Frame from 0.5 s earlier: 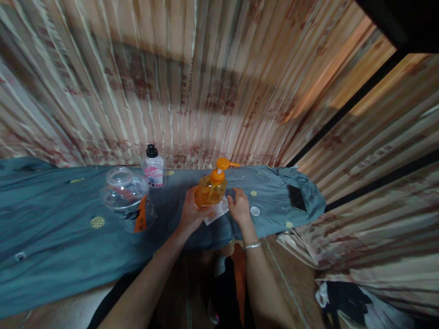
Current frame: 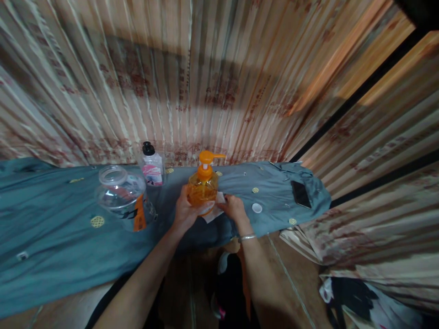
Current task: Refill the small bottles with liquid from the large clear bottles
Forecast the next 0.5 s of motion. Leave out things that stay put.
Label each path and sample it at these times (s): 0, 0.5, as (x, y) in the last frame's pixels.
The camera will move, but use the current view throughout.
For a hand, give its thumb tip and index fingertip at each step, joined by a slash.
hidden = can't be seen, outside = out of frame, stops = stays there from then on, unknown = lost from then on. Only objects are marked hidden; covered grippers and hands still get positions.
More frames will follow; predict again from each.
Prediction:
white paper tissue: (215, 209) (226, 196)
right hand: (219, 205)/(221, 203) (231, 186)/(231, 190)

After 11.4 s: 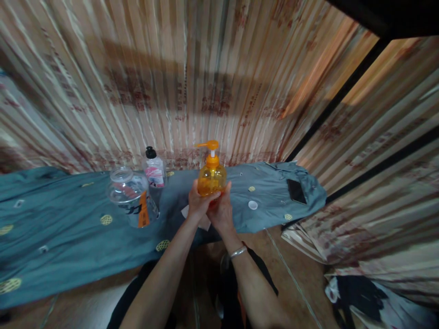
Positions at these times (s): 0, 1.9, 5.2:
orange pump bottle: (212, 179) (240, 170) (234, 171)
small clear bottle with pink label: (155, 171) (155, 171) (195, 249)
black bottle cap: (150, 153) (150, 153) (195, 203)
left hand: (219, 192)/(207, 184) (204, 235)/(202, 215) (203, 253)/(200, 241)
right hand: (205, 202)/(228, 182) (229, 187)/(247, 178) (204, 199)/(198, 200)

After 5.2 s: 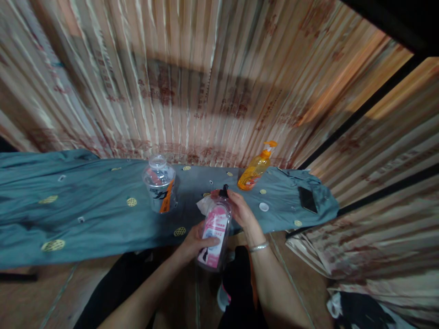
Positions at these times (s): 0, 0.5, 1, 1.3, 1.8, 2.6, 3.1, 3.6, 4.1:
black bottle cap: (224, 192) (223, 190) (224, 191) (226, 193) (226, 193) (225, 194) (226, 193) (240, 189) (250, 202)
right hand: (227, 191)/(218, 193) (227, 190)/(220, 190) (229, 190)/(223, 191) (228, 193)/(226, 195) (228, 192)/(225, 194) (224, 194)/(227, 198) (224, 196)/(227, 199) (237, 191)/(236, 194) (249, 206)/(248, 199)

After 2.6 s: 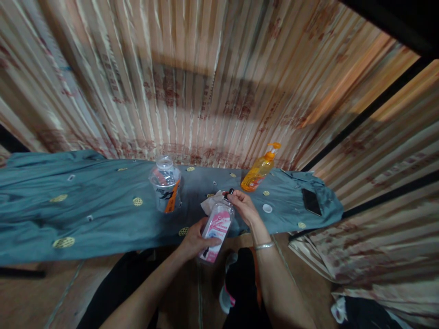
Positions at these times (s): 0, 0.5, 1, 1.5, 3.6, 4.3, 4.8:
small clear bottle with pink label: (216, 231) (217, 232) (215, 235) (213, 229) (217, 192) (216, 187) (212, 186)
black bottle cap: (228, 195) (230, 194) (243, 190) (252, 203) stops
large clear bottle with orange-striped label: (167, 186) (167, 186) (167, 186) (167, 186) (171, 179) (188, 181) (193, 181)
left hand: (220, 241)/(215, 226) (220, 241)/(215, 226) (218, 244)/(213, 230) (216, 241)/(211, 227) (177, 200)/(161, 186) (191, 207)/(179, 194) (198, 207)/(187, 193)
right hand: (228, 195)/(231, 199) (228, 197)/(230, 200) (240, 192)/(239, 195) (252, 207)/(251, 201) (208, 203)/(210, 198) (207, 198)/(213, 193) (202, 199)/(210, 193)

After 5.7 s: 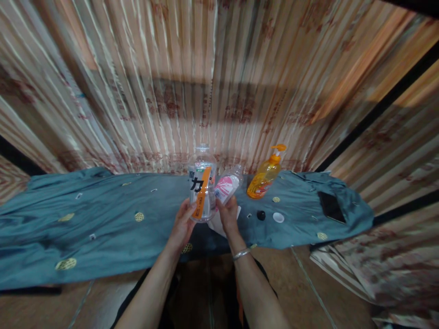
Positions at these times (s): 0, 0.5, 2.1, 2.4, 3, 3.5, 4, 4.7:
small clear bottle with pink label: (228, 186) (229, 185) (234, 198) (233, 198) (229, 197) stops
large clear bottle with orange-striped label: (202, 186) (204, 188) (194, 197) (193, 198) (188, 201) stops
left hand: (198, 203)/(194, 199) (196, 204)/(196, 199) (171, 205)/(180, 203) (170, 208)/(180, 205) (165, 208)/(172, 205) (164, 209)/(171, 206) (168, 212)/(173, 207) (169, 216)/(176, 208)
right hand: (215, 196)/(221, 195) (215, 197)/(221, 196) (225, 211)/(234, 205) (223, 213)/(233, 207) (224, 212)/(232, 207) (222, 212)/(229, 202) (222, 210)/(231, 203) (225, 209)/(230, 200)

